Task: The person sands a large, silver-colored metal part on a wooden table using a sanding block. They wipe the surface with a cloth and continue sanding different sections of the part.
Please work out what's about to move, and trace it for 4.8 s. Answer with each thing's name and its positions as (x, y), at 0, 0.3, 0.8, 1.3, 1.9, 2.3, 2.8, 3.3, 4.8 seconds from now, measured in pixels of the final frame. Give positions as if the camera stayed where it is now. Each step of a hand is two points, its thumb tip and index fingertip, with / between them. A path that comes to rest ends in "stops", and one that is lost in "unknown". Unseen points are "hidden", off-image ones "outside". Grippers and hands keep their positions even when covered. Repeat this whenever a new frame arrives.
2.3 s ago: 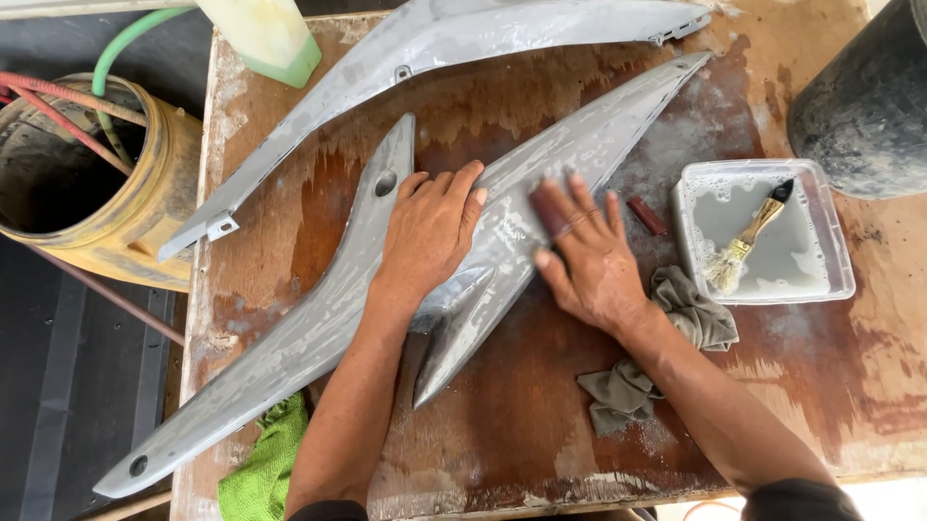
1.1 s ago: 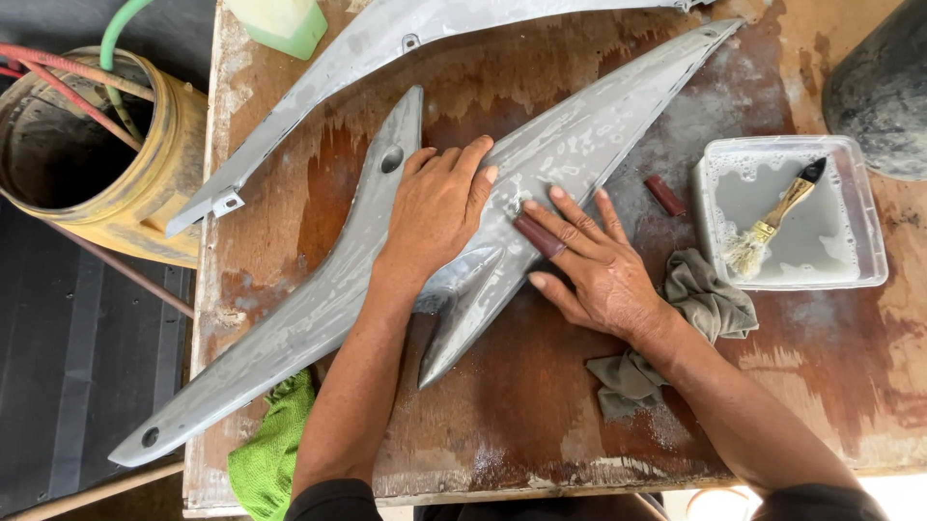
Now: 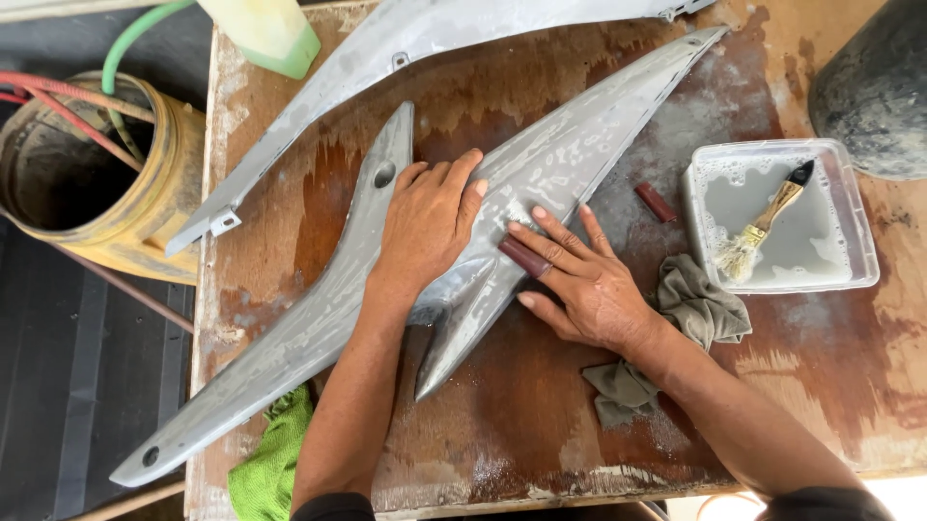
folded maroon sandpaper: (524, 256) (540, 239) (548, 228) (537, 241) (535, 249) (543, 237) (523, 255) (565, 210) (563, 197)
right hand: (519, 299)/(506, 245) (531, 282)/(520, 229) (533, 265)/(528, 216) (525, 282)/(518, 234) (525, 291)/(513, 240) (529, 278)/(521, 229) (517, 300)/(503, 246) (553, 246)/(553, 196) (545, 241)/(549, 187)

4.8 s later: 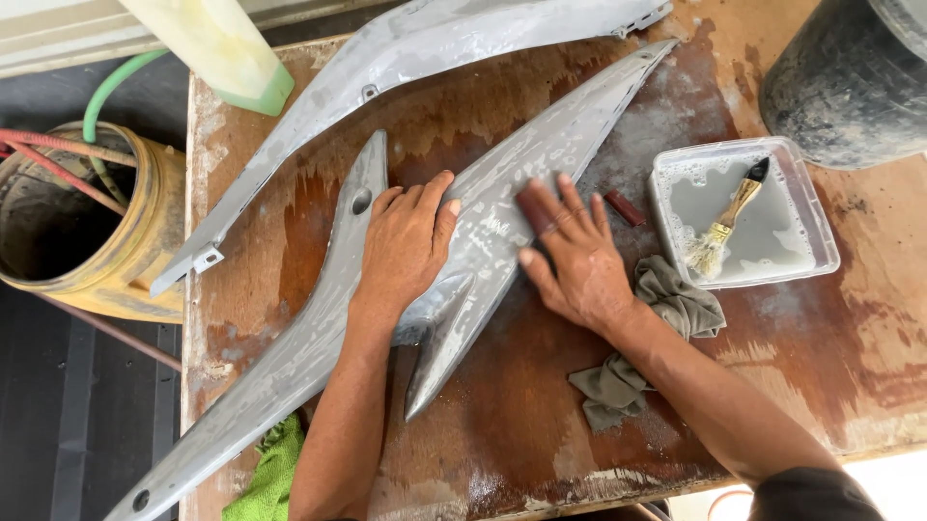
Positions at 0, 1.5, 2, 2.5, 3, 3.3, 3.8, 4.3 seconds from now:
folded maroon sandpaper: (536, 210) (516, 222) (501, 228) (533, 186) (518, 202) (533, 199) (512, 257) (514, 261)
right hand: (522, 253)/(522, 201) (507, 265)/(499, 209) (497, 269)/(484, 216) (524, 223)/(524, 174) (504, 248)/(503, 189) (521, 242)/(519, 189) (508, 305)/(494, 247) (507, 306)/(492, 253)

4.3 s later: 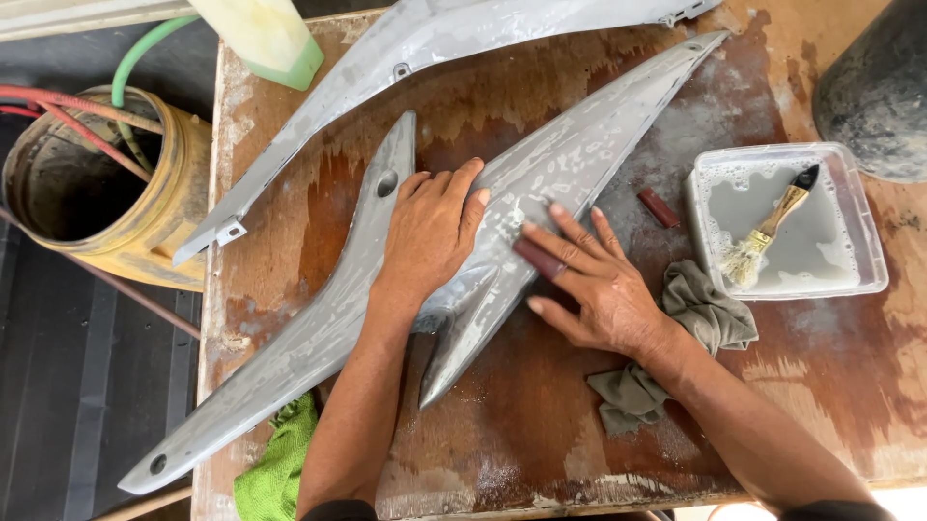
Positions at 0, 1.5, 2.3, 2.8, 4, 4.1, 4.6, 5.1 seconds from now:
folded maroon sandpaper: (537, 256) (523, 276) (524, 257) (559, 208) (541, 202) (563, 176) (552, 189) (562, 180)
right hand: (527, 303)/(516, 247) (519, 313)/(505, 268) (518, 303)/(505, 247) (548, 246)/(548, 196) (527, 247)/(527, 193) (553, 214)/(555, 168) (535, 238)/(539, 174) (551, 219)/(551, 172)

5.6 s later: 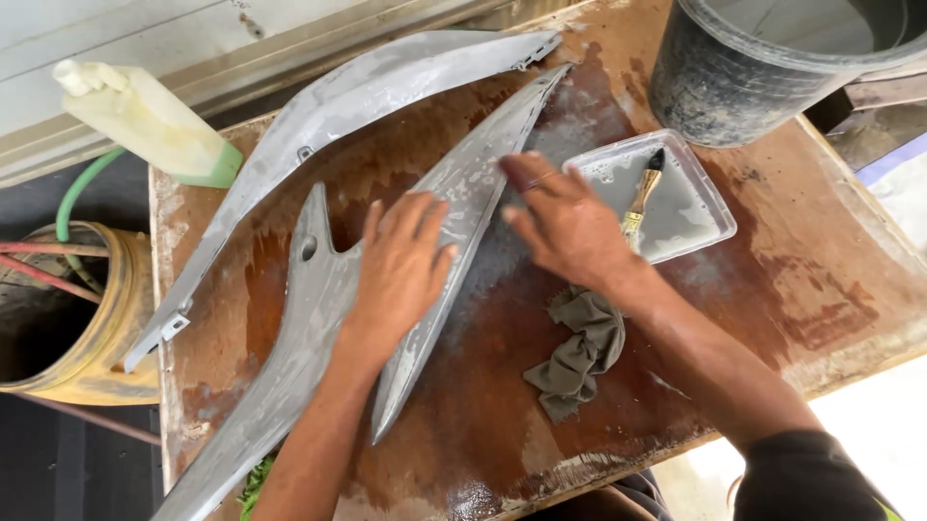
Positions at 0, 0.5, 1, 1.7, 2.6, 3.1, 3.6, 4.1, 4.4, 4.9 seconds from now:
folded maroon sandpaper: (517, 172) (596, 203) (618, 201) (626, 169) (393, 286) (405, 277) (404, 264) (418, 237) (414, 251) (430, 222)
left hand: (450, 247)/(443, 204) (615, 245)/(584, 226) (618, 257)/(613, 235) (602, 240)/(588, 204) (364, 268)/(352, 243) (361, 269)/(353, 238) (381, 288)/(352, 237) stops
right hand: (505, 209)/(505, 173) (597, 234)/(611, 233) (627, 215)/(640, 214) (623, 192)/(628, 175) (391, 317)/(380, 278) (406, 312)/(390, 269) (403, 302)/(390, 253) (421, 272)/(410, 226) (411, 287)/(400, 237) (428, 260)/(420, 214)

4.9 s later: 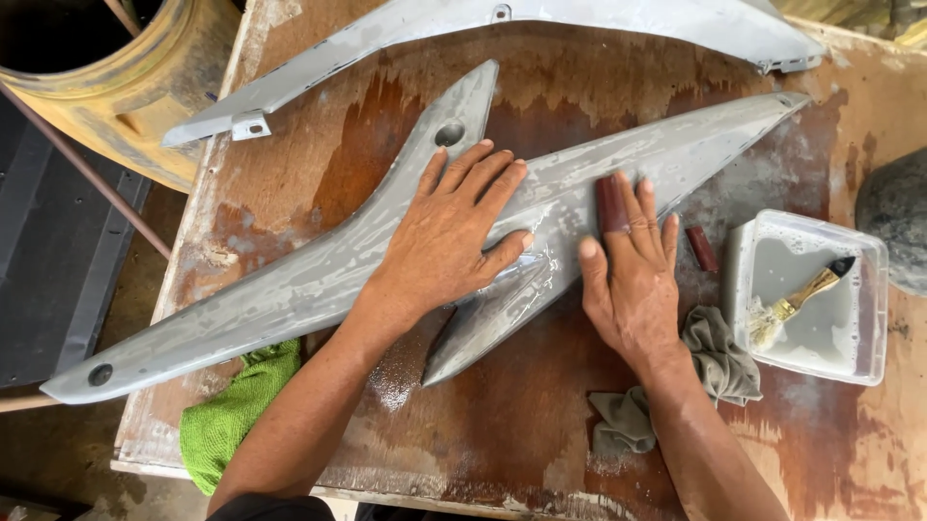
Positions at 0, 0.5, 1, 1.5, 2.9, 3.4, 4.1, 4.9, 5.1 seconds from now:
folded maroon sandpaper: (613, 204) (585, 247) (584, 270) (579, 282) (521, 343) (511, 351) (480, 382) (473, 387) (477, 378)
right hand: (586, 244)/(602, 187) (563, 295)/(570, 232) (562, 305)/(569, 253) (567, 300)/(564, 269) (515, 356)/(503, 331) (506, 361)/(490, 336) (481, 395)/(464, 374) (470, 399)/(455, 379) (474, 392)/(459, 370)

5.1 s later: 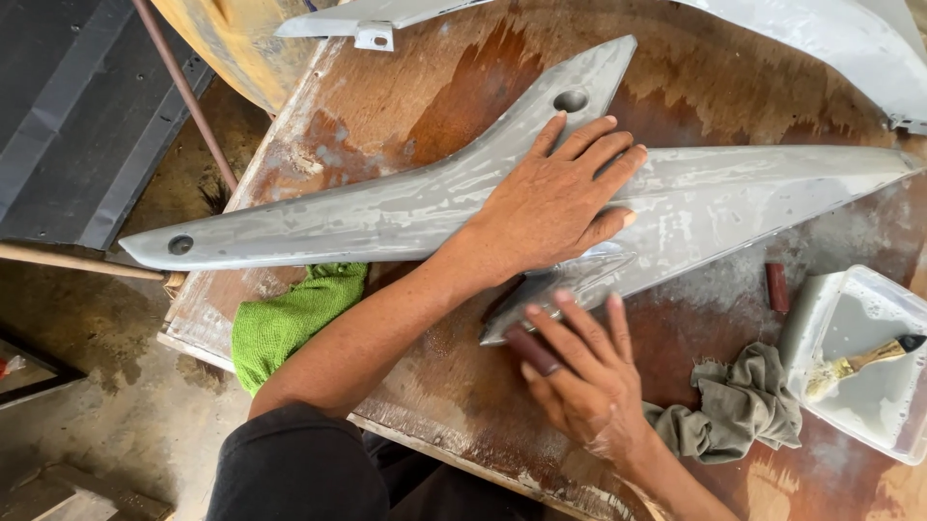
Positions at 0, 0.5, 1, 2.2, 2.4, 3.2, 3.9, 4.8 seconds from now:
folded maroon sandpaper: (532, 349) (507, 363) (535, 327) (538, 319) (552, 309) (547, 313) (580, 296) (556, 319)
right hand: (524, 362)/(516, 337) (508, 376)/(493, 351) (532, 344)/(522, 316) (530, 329)/(518, 311) (545, 326)/(540, 309) (537, 330)/(533, 317) (572, 312)/(570, 303) (550, 336)/(544, 322)

